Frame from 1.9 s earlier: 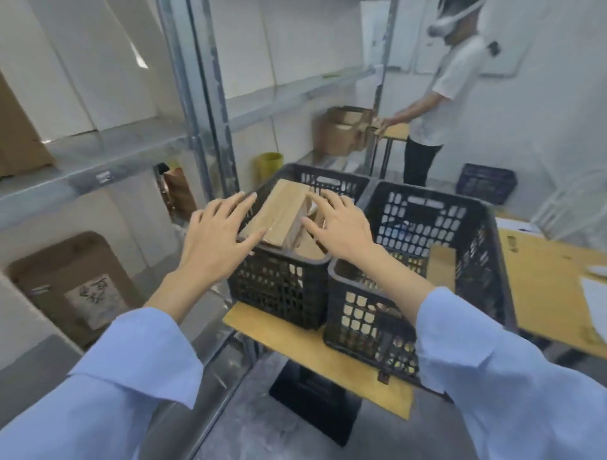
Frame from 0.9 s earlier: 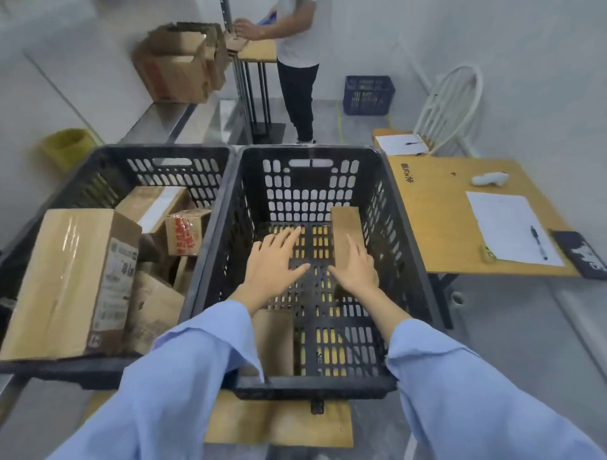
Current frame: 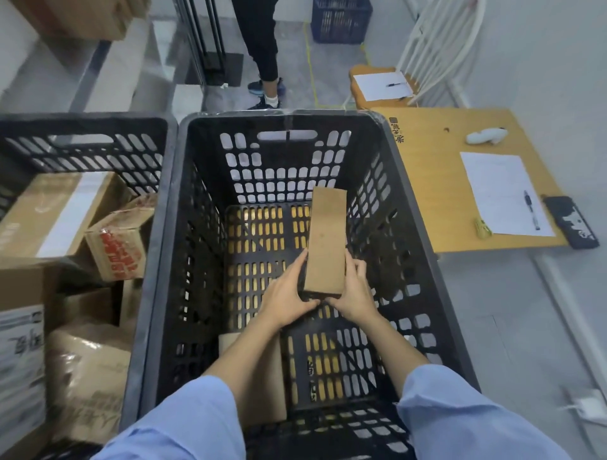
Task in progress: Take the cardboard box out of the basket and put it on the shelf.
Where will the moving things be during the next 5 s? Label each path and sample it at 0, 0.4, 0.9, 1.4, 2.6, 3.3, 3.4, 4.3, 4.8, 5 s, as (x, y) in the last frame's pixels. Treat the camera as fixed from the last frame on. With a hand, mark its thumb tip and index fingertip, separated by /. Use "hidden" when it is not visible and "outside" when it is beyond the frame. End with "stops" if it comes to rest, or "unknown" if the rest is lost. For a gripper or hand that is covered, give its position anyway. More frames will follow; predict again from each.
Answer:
tall narrow cardboard box: (326, 242) (325, 239) (322, 238) (293, 234) hidden hidden hidden hidden hidden hidden
left hand: (324, 300)/(305, 246) (323, 296)/(297, 244) (324, 292)/(303, 241) (304, 296)/(272, 238) unknown
right hand: (322, 298)/(345, 248) (317, 295)/(353, 245) (309, 289)/(338, 241) (298, 258)/(297, 253) unknown

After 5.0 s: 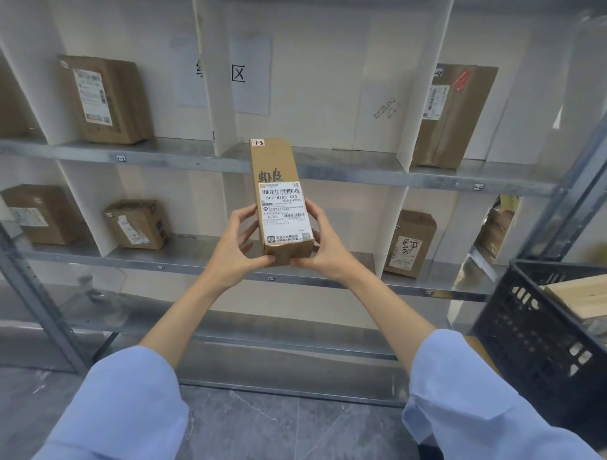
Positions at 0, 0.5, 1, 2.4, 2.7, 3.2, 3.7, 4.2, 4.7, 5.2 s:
tall narrow cardboard box: (281, 199) (258, 194) (250, 192) (256, 94) (254, 100) (251, 100) (251, 100) hidden hidden hidden
left hand: (280, 258)/(262, 210) (259, 252)/(240, 210) (252, 258)/(237, 204) (210, 169)/(202, 151) (210, 178)/(203, 160) (219, 187)/(212, 172) (327, 228)/(325, 202) (549, 295)/(552, 257) outside outside
right hand: (287, 261)/(302, 205) (261, 249)/(282, 208) (259, 249)/(277, 204) (255, 135)/(273, 106) (253, 138)/(271, 111) (263, 140)/(270, 129) (366, 217)/(383, 191) (598, 305)/outside outside outside

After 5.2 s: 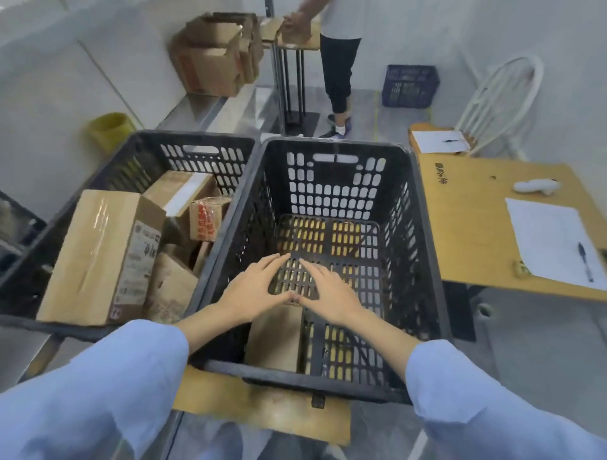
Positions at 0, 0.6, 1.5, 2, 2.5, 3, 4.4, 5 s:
small cardboard box: (276, 338) (276, 338) (308, 313) (311, 302) (313, 216) (293, 243) hidden hidden
left hand: (301, 290)/(290, 250) (294, 305)/(279, 274) (299, 314)/(284, 285) (300, 306)/(285, 278) (299, 229)/(281, 190) (273, 241)/(228, 199) unknown
right hand: (290, 292)/(301, 256) (289, 309)/(298, 284) (314, 309)/(320, 280) (316, 299)/(328, 276) (323, 217)/(338, 184) (308, 231)/(315, 193) unknown

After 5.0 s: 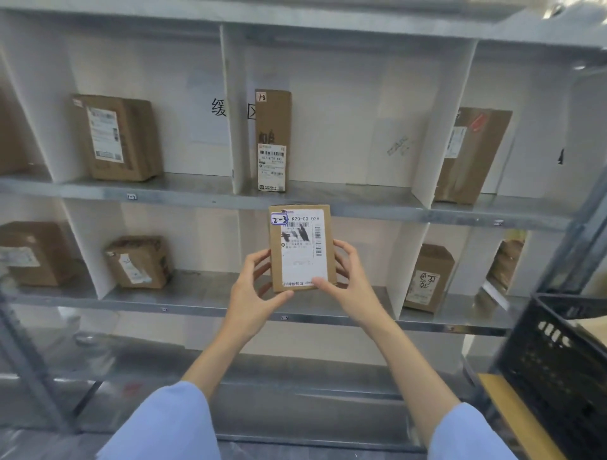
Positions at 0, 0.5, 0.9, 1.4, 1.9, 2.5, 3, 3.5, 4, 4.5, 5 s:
small cardboard box: (302, 248) (320, 243) (305, 251) (282, 264) (277, 270) stops
long taped cardboard box: (594, 327) (594, 327) (594, 327) (594, 327) (594, 327) (594, 327) (594, 327) (594, 327) (594, 327) outside outside
left hand: (293, 293)/(273, 251) (304, 280)/(292, 242) (287, 279)/(281, 252) (264, 299)/(256, 282) (259, 300)/(247, 286) (274, 297)/(263, 282) (374, 306)/(365, 280) (544, 328)/(537, 292) (598, 325)/(595, 296) outside outside
right hand: (311, 278)/(330, 242) (323, 266)/(340, 243) (307, 273)/(321, 253) (284, 284)/(295, 267) (278, 287)/(289, 273) (302, 289)/(312, 276) (395, 310)/(411, 289) (581, 336)/outside outside outside outside

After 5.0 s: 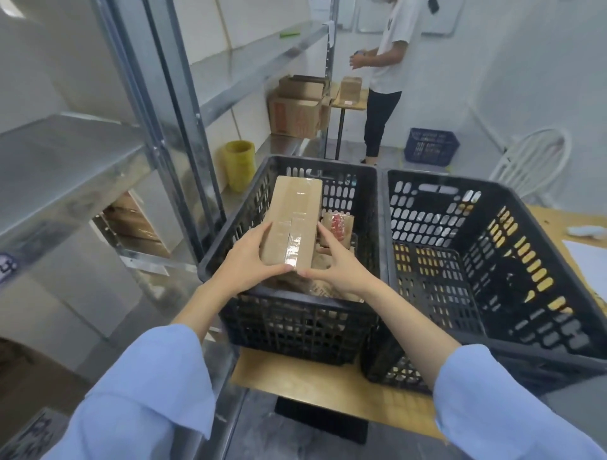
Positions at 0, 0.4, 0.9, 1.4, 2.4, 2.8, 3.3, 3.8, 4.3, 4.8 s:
long taped cardboard box: (292, 223) (279, 216) (287, 216) (261, 284) hidden hidden hidden hidden hidden hidden
left hand: (295, 265)/(277, 215) (288, 273)/(262, 212) (295, 277)/(259, 219) (292, 350)/(229, 287) unknown
right hand: (297, 273)/(313, 220) (299, 273)/(301, 215) (305, 281)/(303, 215) (291, 343)/(274, 263) unknown

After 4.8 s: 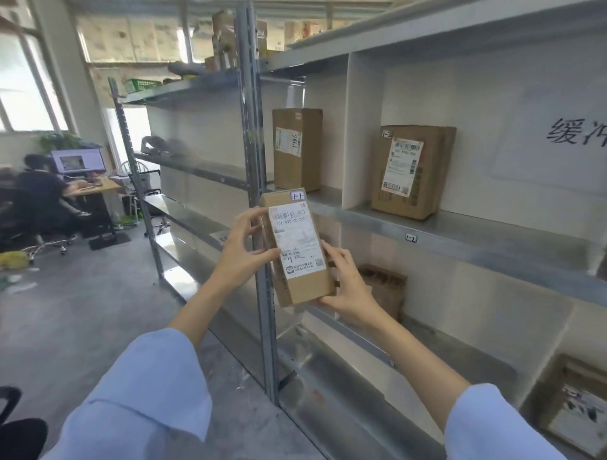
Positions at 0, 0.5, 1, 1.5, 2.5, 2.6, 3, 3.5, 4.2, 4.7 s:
long taped cardboard box: (297, 247) (293, 208) (290, 180) (305, 159) (332, 164) (329, 163) (329, 164) (329, 164) hidden hidden
left hand: (282, 250)/(269, 210) (287, 226)/(275, 197) (279, 194)/(274, 165) (290, 173)/(291, 147) (280, 198)/(284, 183) (280, 200)/(284, 185) (282, 203)/(287, 187) (412, 283)/(426, 247) unknown
right hand: (306, 301)/(319, 239) (295, 254)/(312, 208) (290, 199)/(306, 183) (295, 178)/(321, 162) (323, 183)/(349, 166) (321, 184)/(347, 166) (306, 199)/(321, 177) (461, 298)/(512, 267) unknown

